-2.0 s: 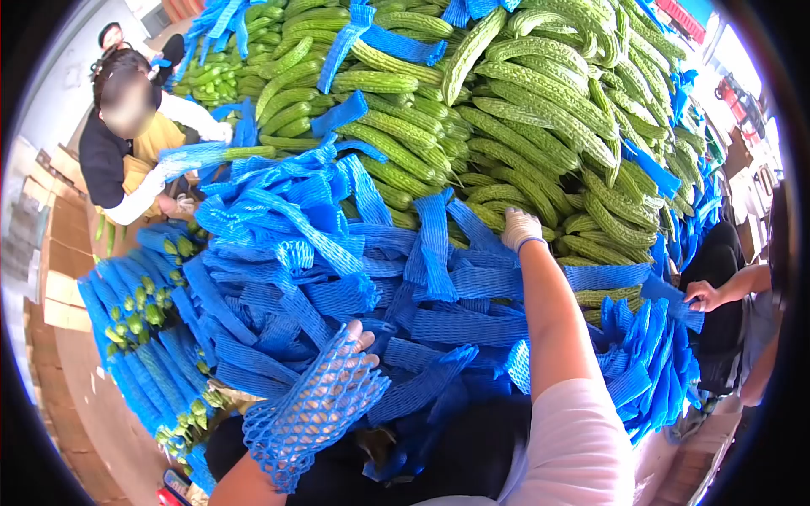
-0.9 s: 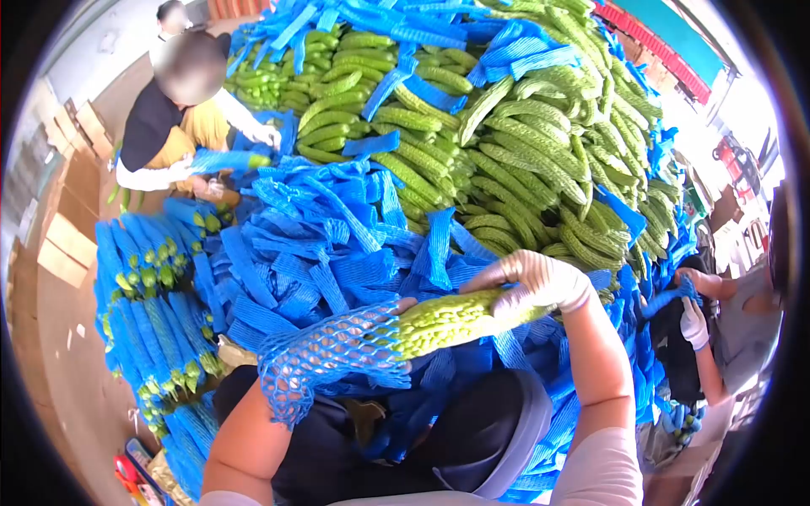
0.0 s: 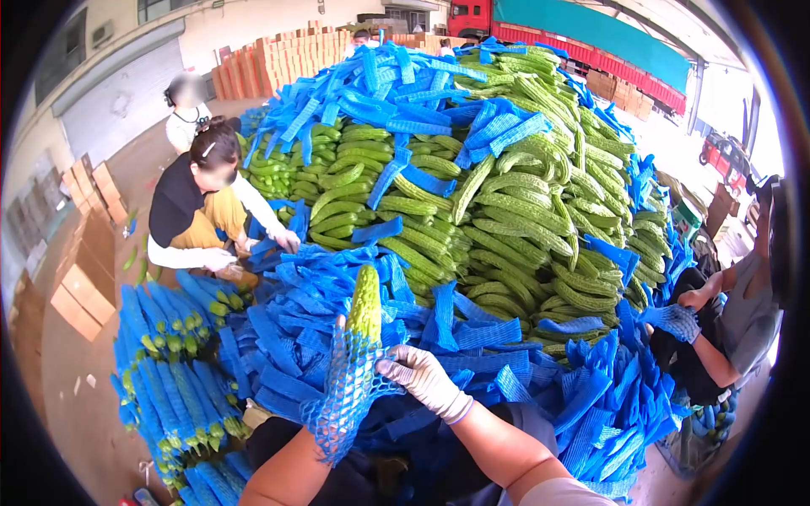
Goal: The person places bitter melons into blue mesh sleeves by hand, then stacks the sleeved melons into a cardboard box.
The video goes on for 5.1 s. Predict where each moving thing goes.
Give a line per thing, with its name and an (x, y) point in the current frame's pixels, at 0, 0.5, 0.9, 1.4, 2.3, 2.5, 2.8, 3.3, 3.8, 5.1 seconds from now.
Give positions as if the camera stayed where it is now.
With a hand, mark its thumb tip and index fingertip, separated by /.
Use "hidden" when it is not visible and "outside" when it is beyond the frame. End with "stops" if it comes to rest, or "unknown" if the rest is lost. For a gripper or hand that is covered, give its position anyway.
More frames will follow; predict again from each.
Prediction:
green bitter melon: (363, 326) (394, 362) (413, 341) (337, 360) outside outside hidden hidden hidden hidden
blue mesh sleeve: (344, 392) (394, 359) (413, 341) (336, 360) outside outside hidden hidden hidden hidden
blue mesh sleeve: hidden hidden hidden hidden hidden hidden (405, 419) (380, 388) (388, 340) hidden
left hand: (376, 353)/(374, 333) (375, 402)/(386, 384) (403, 417)/(405, 389) (322, 346)/(331, 325) outside outside (172, 472)/(158, 458) (362, 387)/(365, 370) (369, 358)/(369, 354) (396, 389)/(396, 378)
right hand: (382, 363)/(380, 363) (438, 306)/(435, 315) (429, 330)/(406, 329) (427, 335)/(395, 332) (400, 369)/(403, 339) (396, 383)/(390, 364) (414, 425)/(403, 396) (382, 406)/(381, 400) (380, 372)/(402, 321) (380, 382)/(378, 372)

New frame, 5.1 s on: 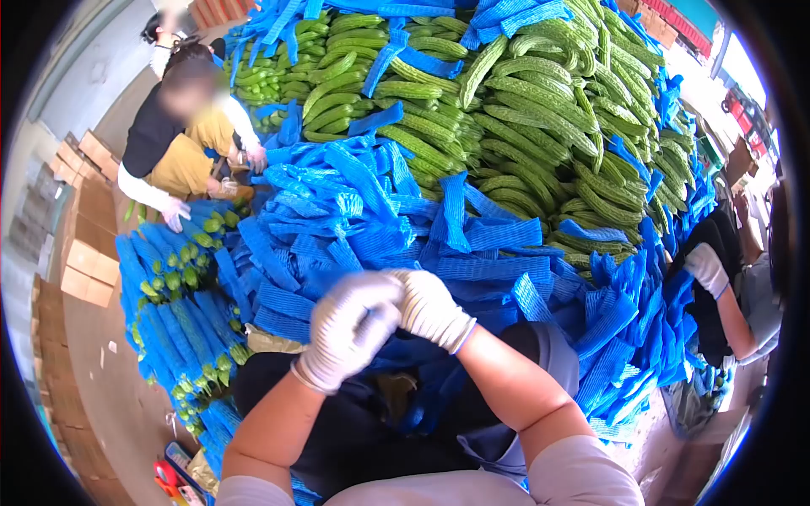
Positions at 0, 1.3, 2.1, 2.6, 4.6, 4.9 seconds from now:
blue mesh sleeve: hidden (373, 245) (301, 289) (286, 278) (325, 313) (359, 302)
green bitter melon: hidden hidden hidden hidden (367, 226) (373, 281)
left hand: (391, 310)/(389, 295) (348, 280)/(359, 262) (360, 275)/(362, 242) (349, 251)/(349, 223) (357, 250)/(373, 238) (383, 276)/(399, 256)
right hand: (376, 296)/(373, 284) (364, 311)/(365, 304) (339, 399)/(333, 391) (426, 175)/(428, 171) (379, 260)/(372, 258) (408, 226)/(406, 241)

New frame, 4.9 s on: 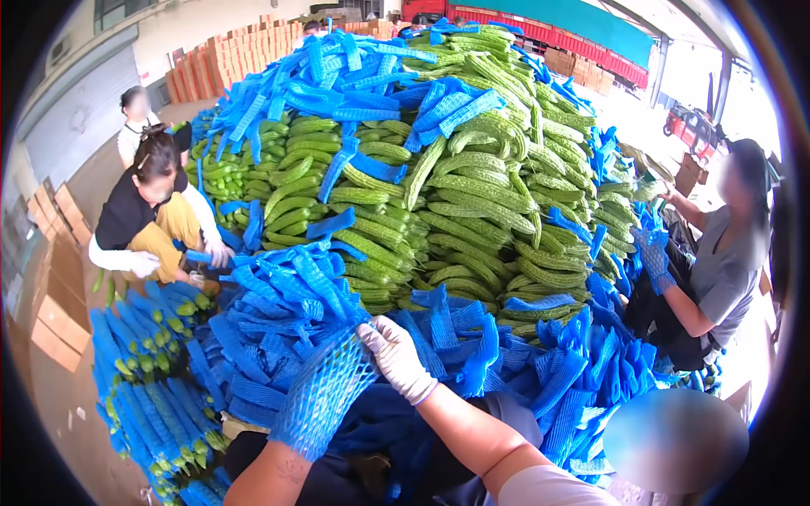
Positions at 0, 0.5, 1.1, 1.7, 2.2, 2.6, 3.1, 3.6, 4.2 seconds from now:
blue mesh sleeve: (327, 390) (336, 352) (293, 391) outside hidden hidden outside hidden hidden
green bitter melon: (335, 373) (329, 362) (293, 391) outside hidden hidden outside hidden hidden
left hand: (344, 369)/(356, 352) (321, 398)/(311, 359) (289, 360)/(296, 347) outside unknown
right hand: (362, 327)/(361, 339) (398, 312)/(402, 311) (338, 404)/(324, 359) (351, 381)/(345, 362) (376, 384)/(370, 375) (418, 382)/(415, 379) (404, 405)/(403, 398) (367, 387)/(365, 373) (343, 381)/(336, 367)

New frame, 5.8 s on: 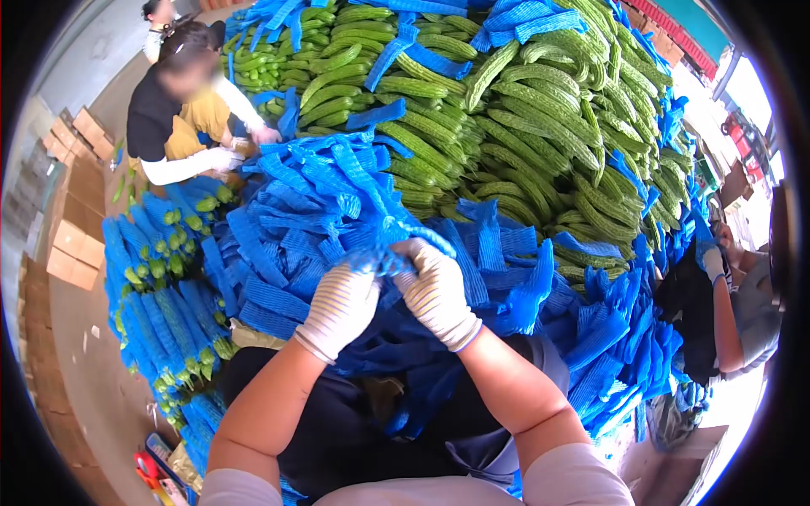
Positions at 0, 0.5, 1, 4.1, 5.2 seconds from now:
blue mesh sleeve: (383, 250) (355, 278) (300, 293) (336, 332) (387, 310)
green bitter melon: hidden hidden hidden (373, 215) (387, 307)
left hand: (371, 276)/(373, 261) (374, 283)/(379, 254) (341, 244)/(340, 210) (376, 268)/(382, 245) (348, 294)/(363, 287)
right hand: (390, 272)/(392, 257) (348, 352)/(344, 340) (384, 228)/(380, 231) (394, 292)/(385, 283) (391, 302)/(384, 263)

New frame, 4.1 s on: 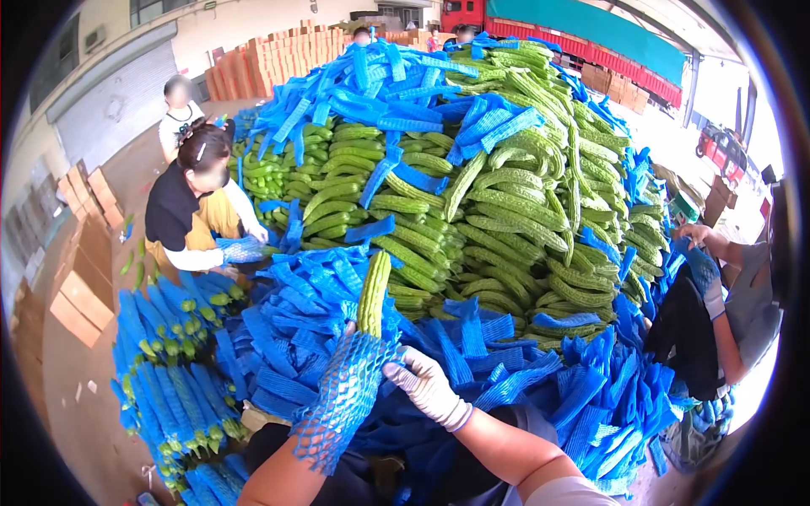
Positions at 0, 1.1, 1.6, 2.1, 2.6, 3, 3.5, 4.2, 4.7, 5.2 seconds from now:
blue mesh sleeve: (344, 398) (381, 379) (151, 461) outside outside outside (145, 481) hidden hidden hidden
green bitter melon: (370, 316) (381, 377) (151, 461) outside outside outside (145, 480) hidden hidden hidden
blue mesh sleeve: hidden hidden hidden hidden hidden hidden hidden (330, 387) (403, 332) (403, 325)
left hand: (373, 357)/(378, 339) (353, 370)/(363, 368) (131, 436)/(135, 423) outside outside outside (222, 407)/(202, 377) (334, 403)/(324, 392) (382, 338)/(385, 336) (403, 357)/(407, 339)
right hand: (387, 371)/(381, 365) (384, 375)/(379, 351) (405, 356)/(399, 331) (407, 372)/(402, 351) (419, 384)/(416, 361) (385, 404)/(384, 385) (331, 431)/(325, 407) (341, 386)/(327, 373) (426, 339)/(421, 325) (408, 335)/(409, 330)

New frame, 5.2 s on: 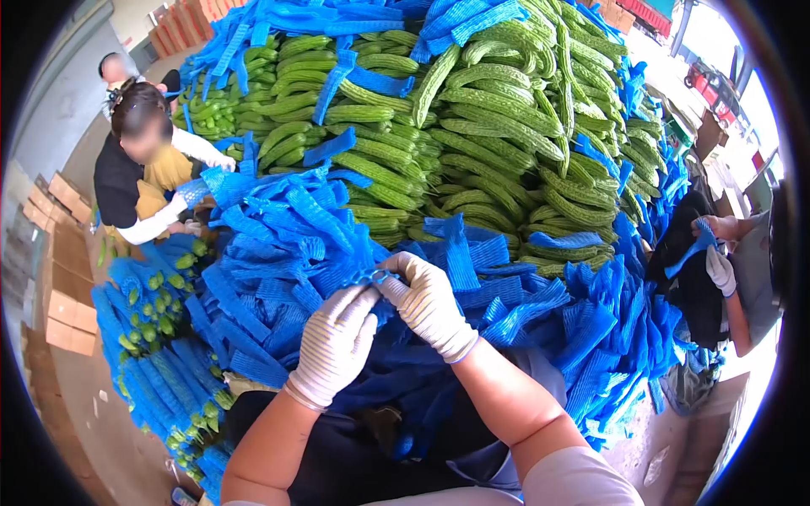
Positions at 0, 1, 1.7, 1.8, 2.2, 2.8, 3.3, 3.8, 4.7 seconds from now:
blue mesh sleeve: (367, 272) (330, 302) (311, 334) (305, 332) (311, 337) (336, 343) (318, 330) (294, 364) (367, 313)
green bitter melon: hidden hidden hidden hidden hidden hidden (454, 217) (413, 281) (354, 332)
left hand: (372, 317)/(374, 292) (341, 315)/(342, 286) (340, 294)/(344, 261) (333, 289)/(338, 259) (335, 288)/(339, 263) (370, 313)/(372, 286) (347, 289)/(354, 267) (317, 299)/(328, 270) (297, 384)/(322, 353)
right hand: (376, 284)/(377, 276) (334, 380)/(326, 370) (326, 415)/(317, 405) (353, 341)/(345, 335) (475, 243)/(482, 225) (431, 271)/(428, 265) (463, 249)/(468, 227) (420, 285)/(404, 275) (398, 236)/(413, 232)

